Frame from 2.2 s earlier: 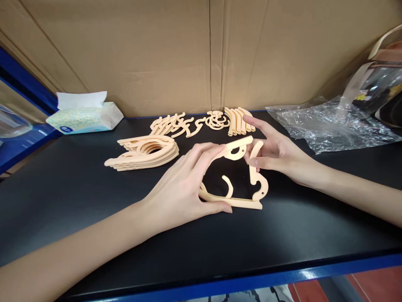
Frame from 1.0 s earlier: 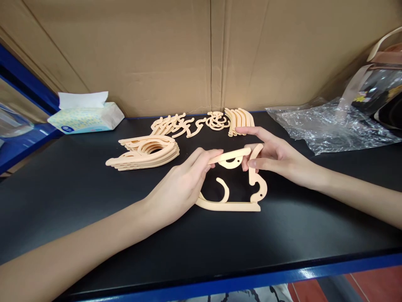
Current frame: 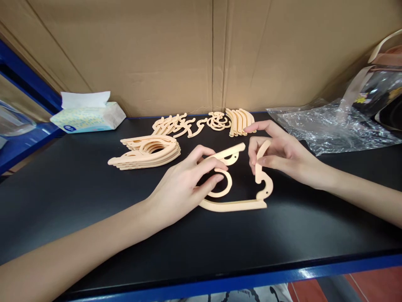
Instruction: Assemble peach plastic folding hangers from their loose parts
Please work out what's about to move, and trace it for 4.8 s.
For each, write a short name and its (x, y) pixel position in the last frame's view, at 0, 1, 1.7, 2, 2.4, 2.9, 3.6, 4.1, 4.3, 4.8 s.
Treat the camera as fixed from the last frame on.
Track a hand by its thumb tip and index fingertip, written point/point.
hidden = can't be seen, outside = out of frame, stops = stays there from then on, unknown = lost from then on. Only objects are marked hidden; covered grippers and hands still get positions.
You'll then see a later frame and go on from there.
assembled peach folding hanger: (225, 181) (215, 179) (215, 171) (220, 179) (221, 182) (224, 183) (217, 166) (228, 164) (229, 167) (230, 172)
left hand: (217, 175)/(225, 172) (201, 159)/(202, 158) (200, 161)/(196, 165) (200, 167)/(204, 169) (207, 169)/(215, 164) (238, 210)/(225, 164) (228, 191)/(216, 132) (225, 186)/(209, 146) (224, 187)/(211, 149) (229, 197)/(211, 156)
right hand: (253, 162)/(246, 134) (243, 215)/(230, 193) (246, 182)/(237, 181) (244, 189)/(235, 176) (243, 182)/(233, 168) (241, 178)/(230, 166) (245, 170)/(234, 145) (240, 159)/(239, 162) (241, 163)/(239, 163) (241, 175)/(240, 164)

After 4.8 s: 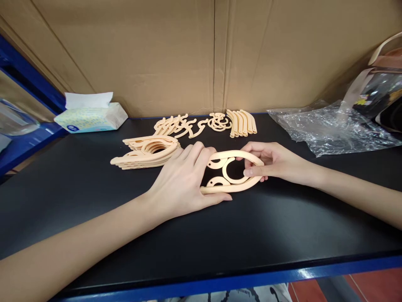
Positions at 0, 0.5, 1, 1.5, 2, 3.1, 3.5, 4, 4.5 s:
assembled peach folding hanger: (231, 172) (231, 171) (233, 170) (232, 168) (229, 173) (145, 137) (146, 144) stops
left hand: (229, 197)/(212, 157) (226, 191)/(224, 150) (226, 186)/(224, 155) (229, 183)/(224, 151) (236, 201)/(231, 153) (151, 148)/(153, 122) (152, 152)/(156, 130) (152, 155)/(156, 132) (155, 157)/(158, 128)
right hand: (242, 176)/(240, 165) (242, 175)/(240, 166) (247, 183)/(235, 157) (245, 158)/(244, 173) (243, 173)/(228, 172) (242, 157)/(235, 162) (241, 158)/(234, 163) (241, 160)/(235, 167) (241, 161)/(236, 167)

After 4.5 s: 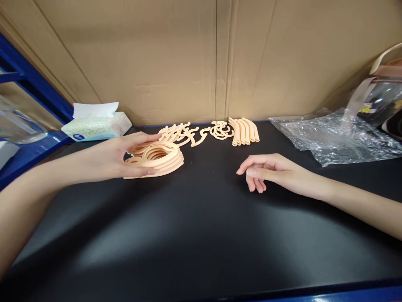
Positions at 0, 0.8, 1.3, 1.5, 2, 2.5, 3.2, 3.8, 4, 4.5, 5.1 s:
left hand: (157, 166)/(161, 137) (157, 171)/(161, 133) (155, 168)/(160, 132) (158, 170)/(161, 133) (157, 169)/(162, 141) (158, 168)/(160, 141) (220, 212)/(233, 182) (228, 191)/(233, 170) stops
right hand: (245, 172)/(240, 178) (244, 173)/(239, 178) (244, 173)/(239, 179) (245, 173)/(239, 179) (244, 174)/(239, 179) (244, 174)/(238, 180) (256, 147)/(253, 149) (245, 125)/(249, 123) (245, 126)/(249, 123) (245, 127)/(249, 124) (251, 126)/(250, 121)

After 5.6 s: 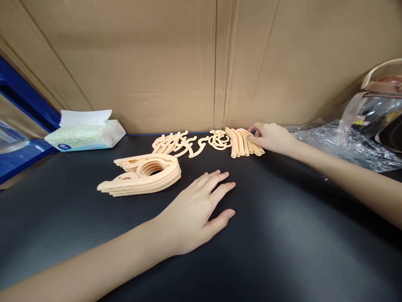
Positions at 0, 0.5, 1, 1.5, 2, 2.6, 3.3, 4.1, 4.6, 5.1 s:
pair of peach curved hanger arms: (254, 143) (256, 135) (233, 179) (238, 186) (240, 190) (241, 221) (242, 229) (248, 243) (246, 242) (246, 240)
peach hanger hook: hidden hidden hidden hidden hidden hidden hidden (222, 139) (222, 137) (218, 126)
left hand: (232, 212)/(236, 187) (232, 211)/(235, 186) (216, 187)/(214, 160) (215, 192)/(227, 181) (220, 198)/(228, 195) (228, 232)/(240, 224) (220, 236)/(240, 229) (230, 250)/(243, 238) (232, 253)/(240, 239) (231, 253)/(241, 240)
right hand: (248, 138)/(249, 134) (251, 131)/(250, 126) (240, 181)/(234, 181) (233, 189)/(238, 185) (228, 197)/(236, 187) (232, 235)/(247, 212) (227, 143)/(230, 141) (230, 142)/(233, 147) (227, 138)/(231, 141) (226, 122)/(229, 126)

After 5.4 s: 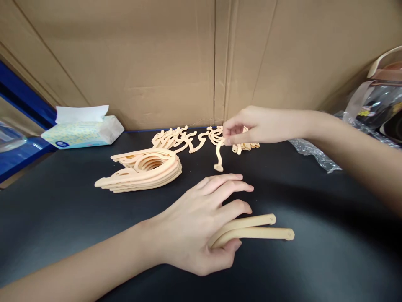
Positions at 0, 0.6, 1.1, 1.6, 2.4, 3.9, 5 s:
peach hanger hook: (220, 148) (222, 177) (222, 178) (219, 188) stops
small peach hanger clip: (201, 143) (201, 143) (201, 143) (201, 143) (203, 139) (202, 150) (211, 151)
small peach hanger clip: hidden hidden hidden (184, 146) (184, 146) (189, 146) (197, 152)
right hand: (226, 144)/(232, 149) (222, 179)/(224, 176) (223, 179)/(228, 177) (214, 170)/(223, 168) (202, 165)/(192, 152) (204, 160)/(205, 159) (219, 162)/(216, 165)

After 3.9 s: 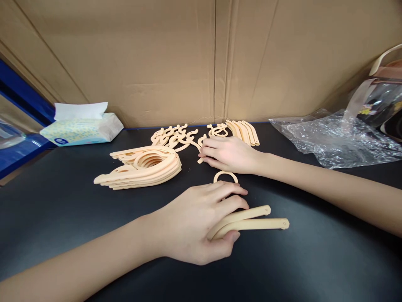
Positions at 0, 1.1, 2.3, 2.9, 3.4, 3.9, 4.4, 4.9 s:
small peach hanger clip: (202, 147) (211, 148) (238, 156) (240, 156) (240, 156) (238, 158) (245, 167) (246, 163)
small peach hanger clip: (188, 143) (197, 149) (223, 158) (225, 157) (224, 157) (222, 162) (232, 168) (242, 172)
small peach hanger clip: (184, 145) (191, 143) hidden (208, 152) (209, 148) (205, 150) (199, 147) (189, 142)
left hand: (236, 235)/(251, 216) (235, 235)/(249, 214) (210, 158)/(212, 156) (203, 147)/(213, 148) (191, 127)/(193, 122) (202, 140)/(205, 146) unknown
right hand: (203, 158)/(204, 156) (219, 159)/(216, 162) (250, 171)/(244, 173) (252, 171)/(247, 174) (253, 170)/(247, 174) (254, 174)/(245, 177) (256, 172)/(259, 175) (263, 164)/(248, 165)

